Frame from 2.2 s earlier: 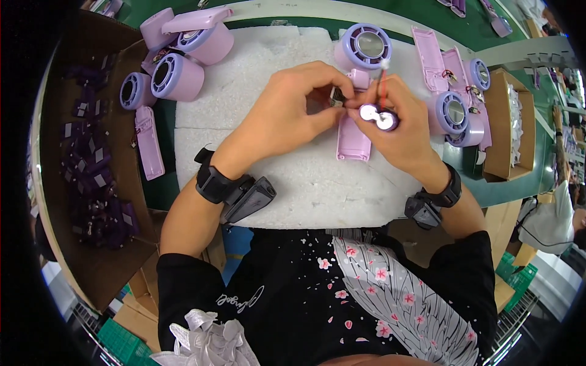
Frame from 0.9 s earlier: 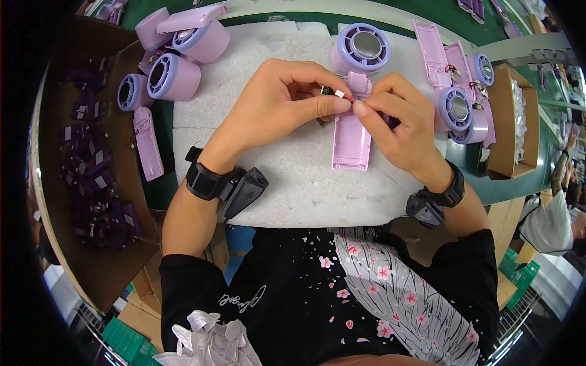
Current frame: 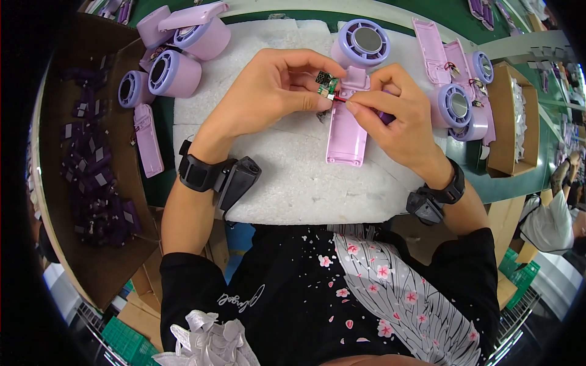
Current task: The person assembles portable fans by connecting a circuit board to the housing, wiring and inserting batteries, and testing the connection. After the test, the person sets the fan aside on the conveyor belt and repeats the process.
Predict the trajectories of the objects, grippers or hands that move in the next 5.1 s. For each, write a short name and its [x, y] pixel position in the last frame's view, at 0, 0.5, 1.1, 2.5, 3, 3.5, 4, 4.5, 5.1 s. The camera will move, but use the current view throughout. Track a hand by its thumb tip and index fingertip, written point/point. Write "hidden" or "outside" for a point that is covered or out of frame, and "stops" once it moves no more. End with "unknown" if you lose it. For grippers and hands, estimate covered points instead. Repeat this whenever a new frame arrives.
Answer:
small green circuit board: [327, 84] [333, 79] [348, 83] [355, 92] [354, 87] [359, 93] [357, 95] stops
purple battery pack: [387, 110] [390, 109] [387, 108] [391, 104] [394, 98] [402, 104] [401, 110] [397, 112] [395, 110]
left hand: [324, 106]/[339, 77] [330, 102]/[335, 73] [324, 100]/[347, 71] [332, 102]/[342, 87] [343, 103]/[350, 77] [342, 110]/[358, 77] [339, 107]/[360, 78] [335, 98]/[358, 77] [338, 99]/[362, 85]
right hand: [353, 108]/[354, 101] [356, 102]/[358, 96] [354, 100]/[359, 83] [352, 102]/[357, 78] [358, 96]/[363, 78] [368, 96]/[373, 84] [367, 101]/[371, 87] [366, 103]/[367, 88] [365, 116]/[369, 92]

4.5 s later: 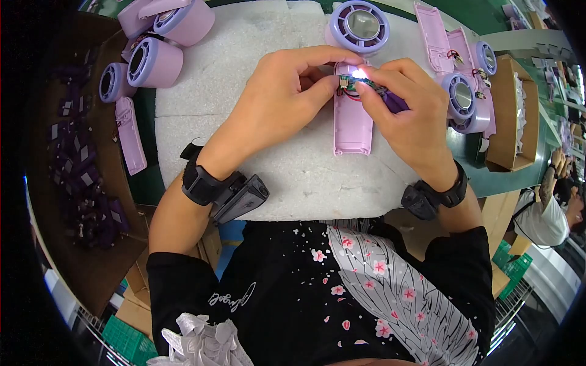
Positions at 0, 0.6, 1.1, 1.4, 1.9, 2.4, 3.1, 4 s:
pink fan with open handle: [353, 71] [352, 69] [324, 44] [318, 42] [327, 29] [325, 27] [328, 34] [288, 55]
small green circuit board: [353, 82] [355, 85] [323, 55] [317, 52] [325, 39] [323, 39] [326, 43] [288, 67]
purple battery pack: [395, 101] [392, 99] [387, 85] [369, 87] [372, 77] [364, 74] [362, 98] [362, 98]
left hand: [327, 84]/[354, 60] [330, 85]/[359, 69] [302, 69]/[323, 49] [297, 65]/[317, 46] [311, 52]/[333, 31] [314, 50]/[331, 28] [312, 53]/[331, 31] [279, 80]/[299, 56]
right hand: [363, 90]/[365, 72] [361, 104]/[365, 78] [372, 91]/[367, 55] [376, 86]/[376, 69] [377, 84]/[380, 75] [379, 80]/[378, 70] [401, 83]/[404, 75] outside

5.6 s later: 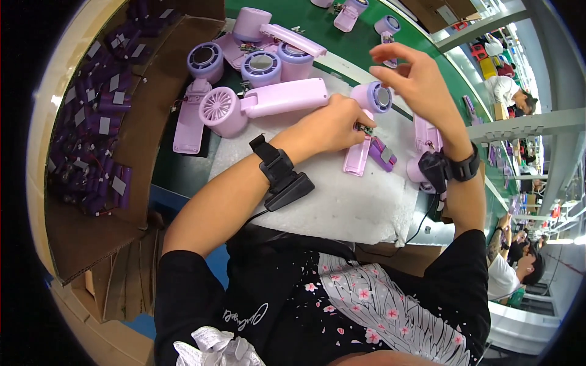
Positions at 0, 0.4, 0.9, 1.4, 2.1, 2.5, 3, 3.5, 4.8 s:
pink fan with open handle: [365, 124] [379, 123] [359, 137] [370, 140] [388, 136] [426, 128] [436, 109] [448, 99] [447, 104]
small green circuit board: [364, 129] [373, 135] [370, 149] [373, 147] [380, 146] [393, 132] [398, 123] [408, 117] [409, 118]
purple battery pack: [382, 154] [382, 154] [382, 154] [382, 154] [382, 154] [401, 154] [407, 164] [408, 155] [389, 145]
pink fan with open handle: [351, 14] [351, 14] [361, 20] [344, 59] [331, 46] stops
left hand: [359, 133]/[368, 125] [364, 140]/[377, 130] [359, 152]/[374, 144] [362, 150]/[377, 144] [372, 149]/[385, 142] [385, 137]/[399, 129] [392, 127]/[402, 119] [400, 121]/[410, 112] [398, 117]/[409, 114]
right hand: [371, 70]/[369, 55] [355, 34]/[353, 18] [365, 35]/[371, 27] [379, 67]/[374, 64] [416, 100]/[417, 85] [403, 158]/[407, 136] [428, 170]/[408, 128] [423, 167]/[420, 122] [398, 158]/[410, 144]

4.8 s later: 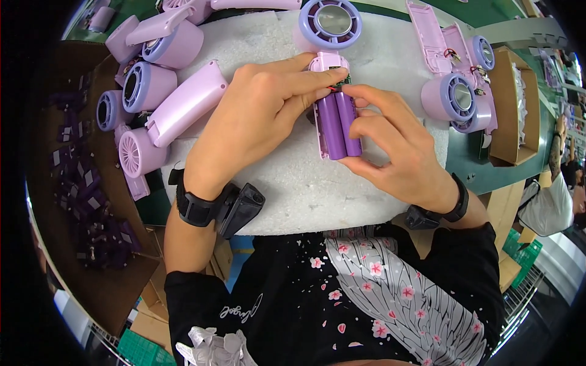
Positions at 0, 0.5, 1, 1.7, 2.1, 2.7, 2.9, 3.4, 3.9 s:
pink fan with open handle: [330, 70] [321, 72] [440, 12] [298, 227] [192, 47] hidden hidden hidden hidden
small green circuit board: [340, 81] [334, 79] [340, 76] [318, 121] hidden hidden hidden hidden hidden
purple battery pack: [339, 125] [332, 118] [339, 118] [325, 154] [311, 63] hidden hidden hidden hidden
pink fan with open handle: hidden hidden outside outside outside outside outside [135, 13] [272, 195]
left hand: [314, 91]/[339, 70] [316, 112]/[330, 72] [338, 120]/[347, 55] [315, 159]/[335, 93] [279, 156]/[269, 78] [250, 180]/[243, 129] [247, 191]/[241, 142] [218, 203]/[238, 154] [217, 172]/[259, 147]
right hand: [347, 155]/[355, 134] [335, 153]/[347, 120] [345, 135]/[353, 85] [333, 195]/[330, 141] [312, 108]/[309, 40] outside outside [180, 124]/[109, 6] [329, 192]/[227, 178]

